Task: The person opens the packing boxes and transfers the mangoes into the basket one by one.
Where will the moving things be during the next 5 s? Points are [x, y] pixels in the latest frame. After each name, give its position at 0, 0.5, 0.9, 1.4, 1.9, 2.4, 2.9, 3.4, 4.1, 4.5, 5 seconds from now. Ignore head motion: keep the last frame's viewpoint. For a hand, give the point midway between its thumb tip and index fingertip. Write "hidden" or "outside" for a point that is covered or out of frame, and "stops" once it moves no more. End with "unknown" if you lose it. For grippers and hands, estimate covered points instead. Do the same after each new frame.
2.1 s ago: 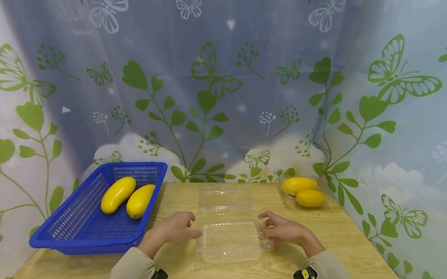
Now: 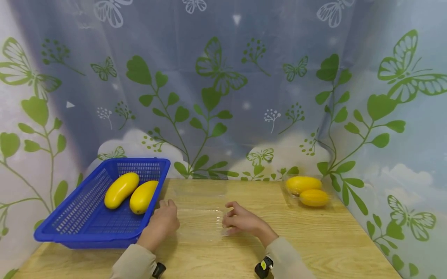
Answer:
clear plastic mango packing box: [308, 193] [308, 193] [308, 193] [308, 193] [308, 193] [308, 192] [303, 194] [293, 199] [279, 209] [269, 213] [264, 216]
long yellow mango: [303, 184] [303, 184] [303, 184] [303, 184] [303, 184] [303, 185] [298, 186] [289, 192] [275, 200] [266, 205] [261, 207]
small orange-yellow mango: [314, 198] [314, 198] [314, 198] [314, 198] [314, 198] [314, 198] [309, 200] [300, 205] [286, 216] [276, 222] [270, 224]
left hand: [175, 207] [180, 204] [181, 202] [185, 197] [187, 198] [190, 200] [194, 201] [201, 202] [218, 205] [231, 210] [243, 213]
right hand: [225, 209] [219, 209] [221, 205] [271, 185] [326, 178] [322, 182] [317, 186] [308, 190] [292, 199] [283, 204] [280, 206]

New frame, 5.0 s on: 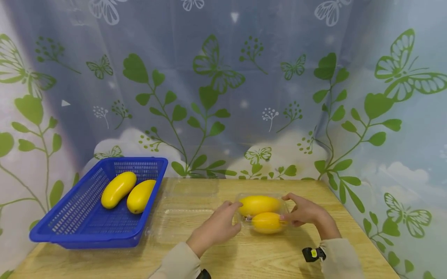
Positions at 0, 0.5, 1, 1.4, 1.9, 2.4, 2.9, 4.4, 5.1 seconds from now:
small orange-yellow mango: [268, 222] [266, 226] [265, 227] [262, 227] stops
right hand: [278, 205] [276, 208] [276, 208] [273, 208] [274, 207] [268, 208] [265, 213] stops

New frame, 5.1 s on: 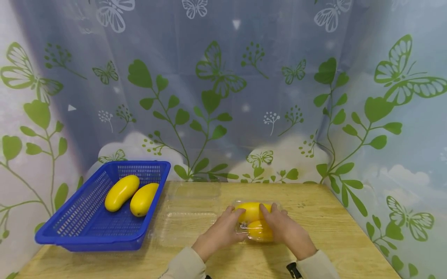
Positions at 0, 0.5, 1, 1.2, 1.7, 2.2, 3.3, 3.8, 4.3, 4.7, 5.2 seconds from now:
right hand: [266, 215] [266, 216] [266, 217] [266, 217] [266, 216] [266, 213] [264, 210] [269, 212] [281, 201] [285, 205] [281, 211]

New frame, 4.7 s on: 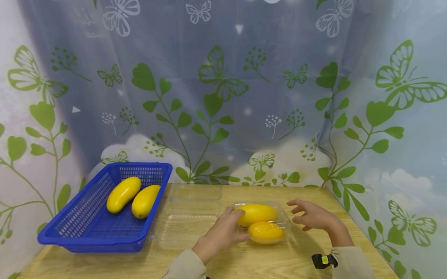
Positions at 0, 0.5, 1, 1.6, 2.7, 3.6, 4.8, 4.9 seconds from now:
left hand: [248, 220] [248, 221] [248, 221] [245, 222] [244, 224] [241, 212] [240, 199] [240, 199]
right hand: [286, 208] [282, 214] stops

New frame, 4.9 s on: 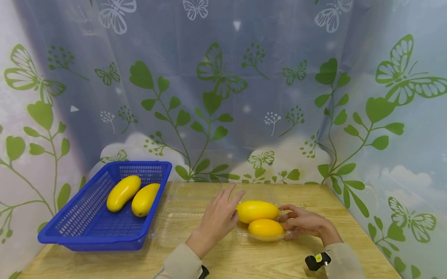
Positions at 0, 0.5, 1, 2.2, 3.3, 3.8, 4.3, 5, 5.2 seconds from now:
left hand: [239, 197] [240, 199] [244, 204] [249, 206] [254, 207] stops

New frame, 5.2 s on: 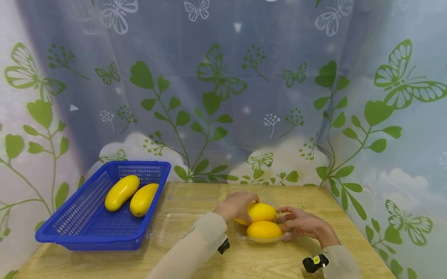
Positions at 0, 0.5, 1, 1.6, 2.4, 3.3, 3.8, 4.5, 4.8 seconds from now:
long yellow mango: [256, 213] [257, 212] [256, 211] [254, 207] [243, 203] [226, 194] [215, 192] [202, 190] [196, 189]
left hand: [254, 209] [254, 207] [252, 205] [249, 202] [239, 198] [224, 190] [214, 189] [201, 187] [195, 186]

